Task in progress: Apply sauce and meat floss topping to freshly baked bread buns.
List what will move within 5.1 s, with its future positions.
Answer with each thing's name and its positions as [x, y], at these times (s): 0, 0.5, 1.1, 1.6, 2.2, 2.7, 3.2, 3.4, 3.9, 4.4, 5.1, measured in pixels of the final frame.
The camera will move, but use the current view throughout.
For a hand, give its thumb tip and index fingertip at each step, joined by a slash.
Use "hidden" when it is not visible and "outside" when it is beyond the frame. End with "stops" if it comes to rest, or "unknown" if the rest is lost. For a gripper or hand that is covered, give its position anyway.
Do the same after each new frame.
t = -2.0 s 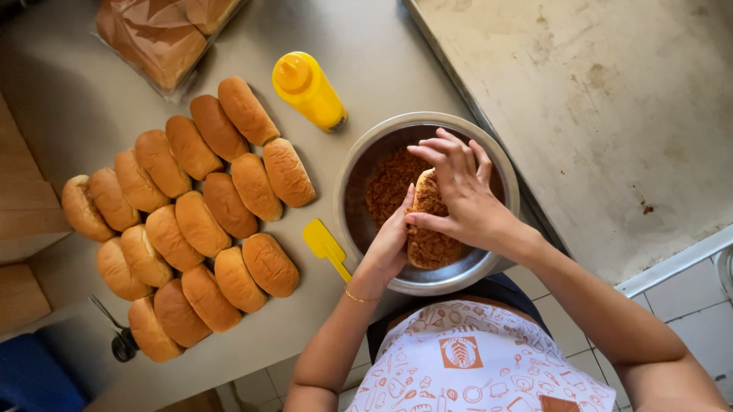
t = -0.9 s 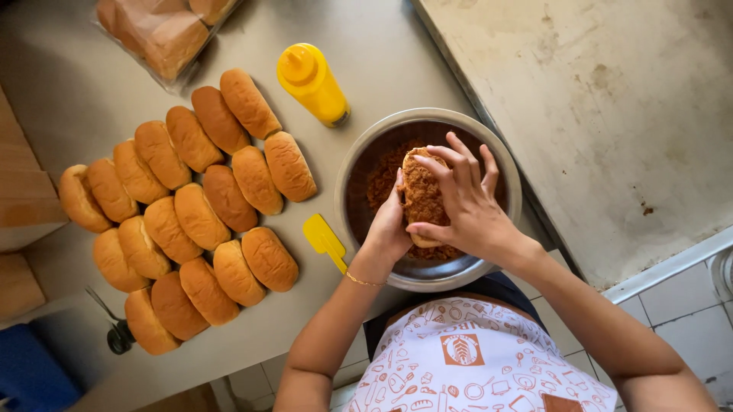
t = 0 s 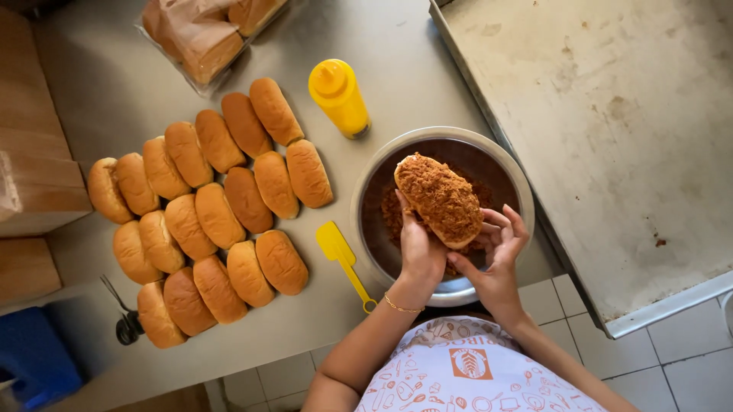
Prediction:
floss-topped bun: [439, 201] [453, 201] [442, 212] [444, 214] [444, 202] [462, 200] [519, 114] [533, 63] [514, 38] [478, 13] [474, 10]
left hand: [400, 194]/[430, 182] [416, 222]/[414, 181] [382, 204]/[422, 184] [380, 202]/[417, 184] [383, 200]/[414, 173] [416, 179]/[432, 181] [454, 86]/[487, 88] [470, 32]/[492, 47] outside/[480, 23] [435, 82]/[472, 75] [399, 150]/[433, 137]
right hand: [446, 258]/[509, 208] [457, 251]/[530, 204] [471, 257]/[473, 188] [447, 271]/[462, 202] [439, 263]/[498, 204] [460, 249]/[519, 201] [513, 169]/[586, 118] [527, 116]/[600, 60] [512, 89]/[570, 30] [474, 58]/outside [483, 64]/outside

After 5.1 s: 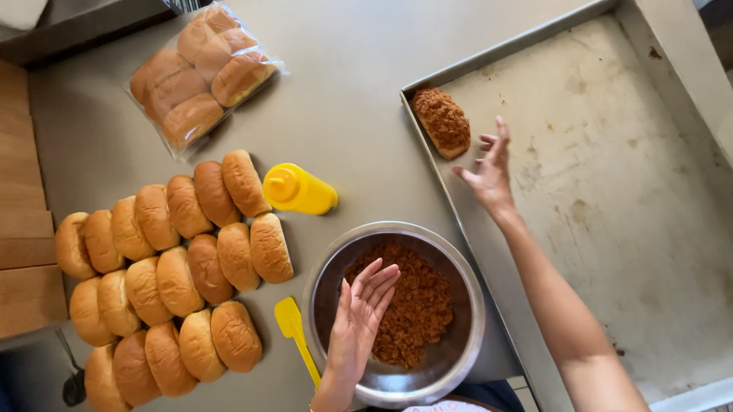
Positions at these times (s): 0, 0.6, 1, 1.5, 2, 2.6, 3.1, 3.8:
floss-topped bun: [441, 121] [441, 121] [445, 119] [447, 119] [454, 111] stops
plain bread bun: [236, 335] [236, 335] [236, 335] [236, 335] [236, 335] [236, 335] [225, 338] [264, 326]
yellow squeeze bottle: [300, 190] [300, 190] [300, 190] [300, 190] [300, 190] [300, 190] [311, 173] [494, 176]
left hand: [342, 281]/[383, 262] [388, 324]/[345, 283] [383, 344]/[353, 304] [392, 346]/[363, 305] [416, 326]/[409, 291] [244, 353]/[197, 355] [258, 337]/[201, 338] [226, 344]/[249, 323]
right hand: [449, 170]/[502, 115] [472, 188]/[508, 153] [436, 156]/[497, 119] [439, 152]/[500, 117] [435, 308]/[433, 278] [378, 266]/[364, 248] [344, 171]/[302, 182] [487, 196]/[498, 177]

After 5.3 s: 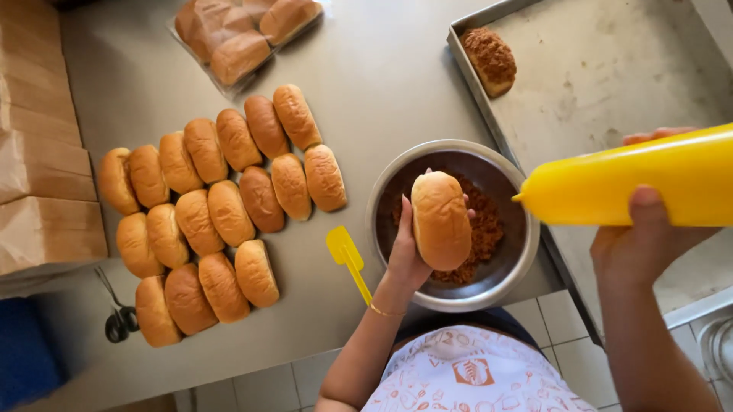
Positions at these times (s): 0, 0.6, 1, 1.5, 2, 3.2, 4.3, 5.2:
plain bread bun: [441, 221] [464, 231] [462, 231] [462, 222] [450, 223] [243, 278] [234, 273] [215, 280]
yellow squeeze bottle: [641, 181] [593, 146] [586, 142] [591, 199] [591, 193] [289, 105] [293, 115] [260, 125]
left hand: [402, 199]/[446, 184] [424, 210]/[456, 180] [422, 210]/[454, 181] [419, 204]/[466, 195] [400, 209]/[460, 189] [201, 268]/[238, 243] [193, 264]/[231, 241] [172, 274]/[210, 247]
right hand: [640, 191]/[691, 149] [574, 161]/[646, 106] [571, 161]/[644, 124] [599, 203]/[642, 155] [664, 176]/[623, 130] [281, 111]/[299, 87] [283, 130]/[307, 105] [254, 130]/[273, 113]

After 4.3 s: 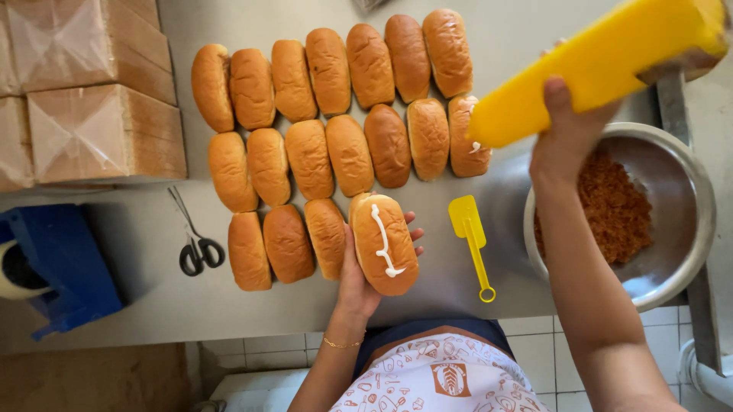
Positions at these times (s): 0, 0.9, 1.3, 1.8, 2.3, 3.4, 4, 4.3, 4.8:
plain bread bun: [385, 245] [359, 249] [353, 250] [370, 252] [386, 252] [463, 275] [642, 321] [672, 323] [655, 315]
yellow squeeze bottle: [596, 66] [522, 67] [535, 80] [627, 35] [561, 53] [573, 68] stops
yellow plastic spatula: [473, 244] [473, 244] [473, 244] [473, 244] [473, 244] [503, 287] [696, 313] [723, 325] [703, 316]
left hand: [346, 226]/[390, 205] [316, 232]/[361, 207] [308, 234]/[356, 209] [329, 230]/[376, 209] [350, 228]/[393, 209] [424, 254]/[477, 223] [619, 297]/[633, 282] [661, 305]/[659, 286] [641, 296]/[640, 264]
right hand: [548, 82]/[603, 55] [491, 69]/[535, 53] [515, 85]/[553, 73] [640, 35]/[595, 24] [566, 54]/[542, 40] [507, 315]/[510, 297] outside outside outside

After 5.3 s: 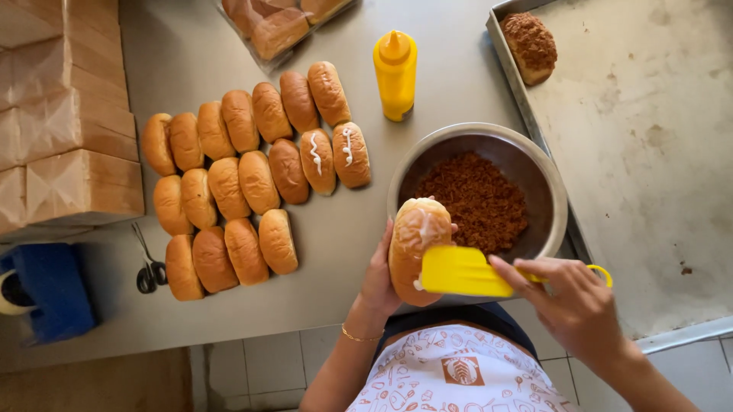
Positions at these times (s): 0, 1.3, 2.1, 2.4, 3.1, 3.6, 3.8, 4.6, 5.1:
plain bread bun: [419, 252] [421, 223] [424, 232] [426, 225] [425, 230] [431, 221] stops
yellow plastic spatula: [500, 276] [476, 263] [480, 241] [471, 257] [477, 248] [468, 254] [495, 254] [479, 238] [488, 228]
left hand: [391, 222]/[437, 213] [394, 195]/[435, 200] [397, 197]/[436, 202] [400, 199]/[436, 204] [399, 204]/[432, 209] [404, 187]/[443, 203] [410, 191]/[448, 206] [417, 193]/[456, 215] [416, 190]/[453, 211]
right hand: [521, 275]/[500, 260] [498, 272]/[476, 255] [500, 252]/[483, 234] [501, 269]/[482, 251] [508, 262]/[487, 241] [494, 261]/[471, 249] [522, 255]/[495, 245] [509, 231]/[475, 225] [513, 222]/[480, 215]

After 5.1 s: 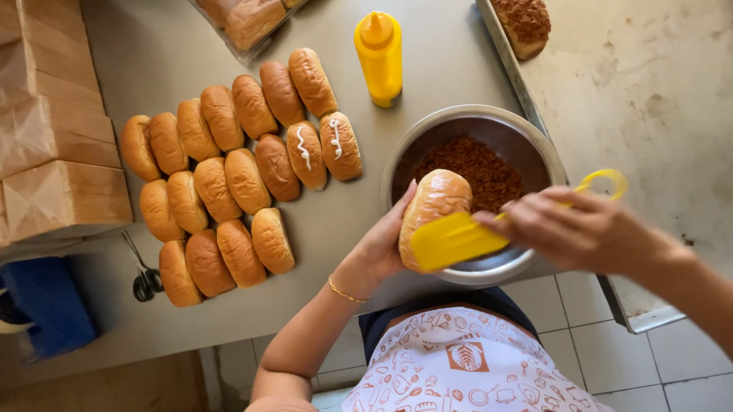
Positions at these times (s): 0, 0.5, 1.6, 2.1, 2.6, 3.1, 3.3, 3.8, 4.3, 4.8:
plain bread bun: [434, 217] [433, 227] [432, 250] [426, 221] [416, 185] [412, 190] [420, 202] [426, 218] [438, 242] [312, 236]
yellow plastic spatula: [493, 227] [520, 213] [570, 202] [591, 189] [492, 215] [472, 239] [464, 222] [510, 227] [517, 213] [465, 231]
left hand: [413, 185]/[453, 204] [417, 191]/[452, 210] [422, 210]/[449, 232] [408, 181]/[450, 199] [370, 175]/[406, 164] [366, 182]/[397, 169] [376, 186]/[412, 178] [398, 194]/[430, 188] [411, 206]/[442, 204] [284, 223]/[313, 196]
right hand: [517, 215]/[482, 211] [542, 196]/[516, 200] [580, 188]/[572, 183] [622, 190]/[585, 175] [490, 235]/[486, 224] [480, 252]/[472, 235] [494, 229]/[472, 210] [535, 232]/[510, 212] [543, 208]/[522, 197] [477, 264]/[463, 251]

